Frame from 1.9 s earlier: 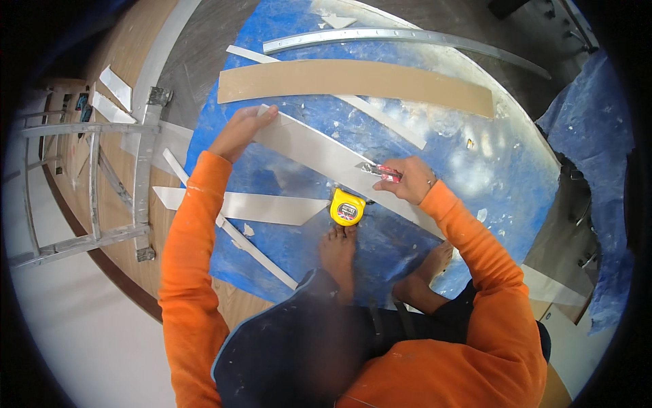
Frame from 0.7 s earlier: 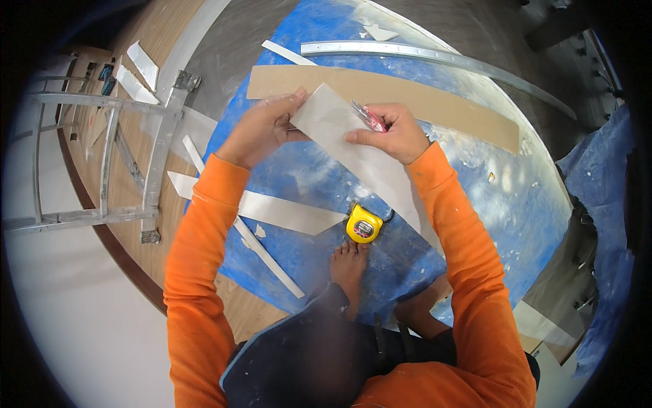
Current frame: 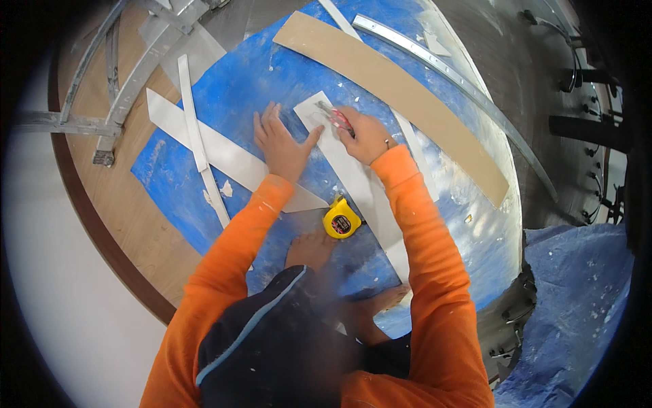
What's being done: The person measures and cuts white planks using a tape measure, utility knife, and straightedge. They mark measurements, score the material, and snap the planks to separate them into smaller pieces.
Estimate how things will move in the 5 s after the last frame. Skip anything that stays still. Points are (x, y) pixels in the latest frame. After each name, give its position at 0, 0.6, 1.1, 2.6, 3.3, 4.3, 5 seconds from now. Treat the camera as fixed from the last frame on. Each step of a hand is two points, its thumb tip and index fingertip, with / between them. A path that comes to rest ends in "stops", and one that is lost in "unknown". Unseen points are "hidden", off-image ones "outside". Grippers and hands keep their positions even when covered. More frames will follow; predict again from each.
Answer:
red utility knife: (337, 118) (320, 110) (317, 111) (321, 111) (327, 113) (366, 123) (362, 145)
left hand: (318, 129)/(280, 106) (323, 129)/(273, 104) (325, 130)/(273, 103) (323, 129)/(271, 98) (322, 129)/(270, 99) (324, 120)/(306, 96) (322, 95)/(321, 106)
right hand: (335, 132)/(337, 116) (331, 118)/(317, 101) (328, 120)/(311, 103) (346, 124)/(316, 103) (349, 121)/(323, 104) (367, 139)/(365, 117) (352, 170)/(368, 164)

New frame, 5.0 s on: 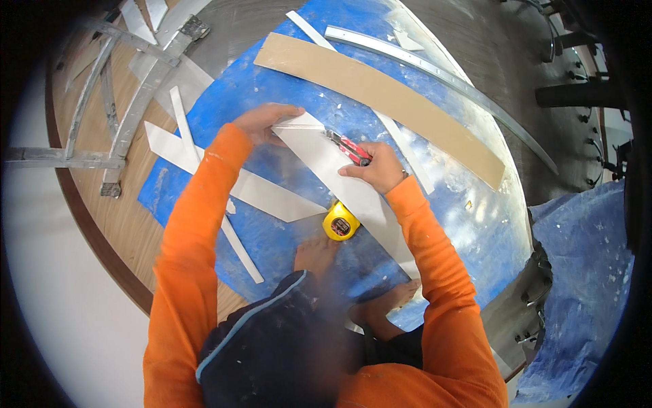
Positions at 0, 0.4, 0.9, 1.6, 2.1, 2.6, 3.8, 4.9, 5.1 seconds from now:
white plank with brown back: (357, 192) (349, 168) (395, 227) (390, 233) (391, 232) (391, 232) (374, 208) (406, 233) (400, 233)
red utility knife: (349, 149) (347, 180) (346, 181) (350, 159) (346, 159) hidden (391, 229) (426, 193) (410, 171)
triangular white offcut: hidden hidden hidden (335, 146) (334, 145) (334, 145) (290, 97) stops
left hand: (304, 107)/(306, 118) (327, 110)/(333, 104) (343, 148)/(341, 126) (336, 156)/(326, 144) (338, 153)/(327, 141) (337, 153)/(326, 140) (277, 187)/(259, 172) (428, 219)/(394, 166) (421, 217)/(392, 170)
right hand: (343, 174)/(358, 166) (355, 192)/(358, 171) (357, 195)/(361, 183) (350, 165)/(353, 147) (348, 164)/(350, 144) (346, 184)/(346, 167) (382, 250)/(399, 220) (444, 199)/(414, 188) (435, 175)/(399, 164)

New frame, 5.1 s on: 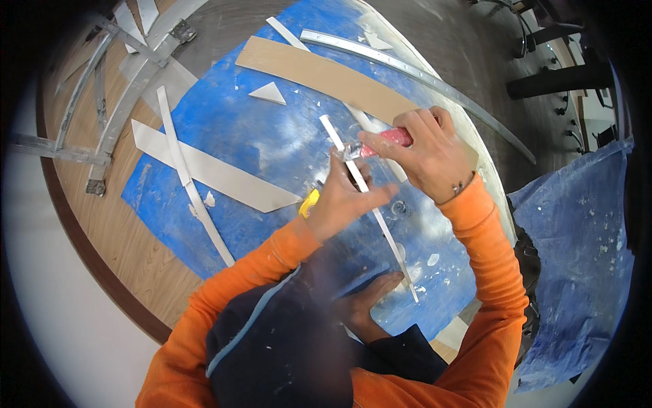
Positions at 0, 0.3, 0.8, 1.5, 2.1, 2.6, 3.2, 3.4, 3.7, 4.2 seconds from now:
white plank with brown back: (375, 209) (377, 207) (369, 205) (352, 202) (364, 171) (384, 158) (355, 140) (339, 128) (341, 95) hidden
red utility knife: (379, 144) (357, 112) (352, 119) (399, 198) (394, 193) (405, 182) (396, 158) (394, 141) (392, 97) hidden
white plank with two angled ends: (212, 171) (212, 171) (212, 171) (212, 171) (212, 171) (212, 171) (210, 174) (186, 176) (112, 120) hidden
narrow creased white strip: (186, 182) (186, 182) (186, 182) (186, 182) (187, 183) (253, 202) (285, 205) stops
left hand: (394, 191)/(364, 151) (387, 184)/(355, 150) (377, 184)/(350, 153) (348, 161)/(330, 150) (193, 175)/(179, 166) (259, 222)/(251, 207) (198, 151)/(164, 173) (175, 162)/(157, 169) (130, 130)/(128, 104) unknown
right hand: (403, 148)/(368, 137) (379, 119)/(345, 112) (371, 125)/(343, 120) (381, 215)/(392, 200) (385, 207)/(391, 193) (394, 195)/(402, 181) (380, 174)/(376, 160) (378, 161)/(386, 150) (375, 118)/(384, 106) unknown

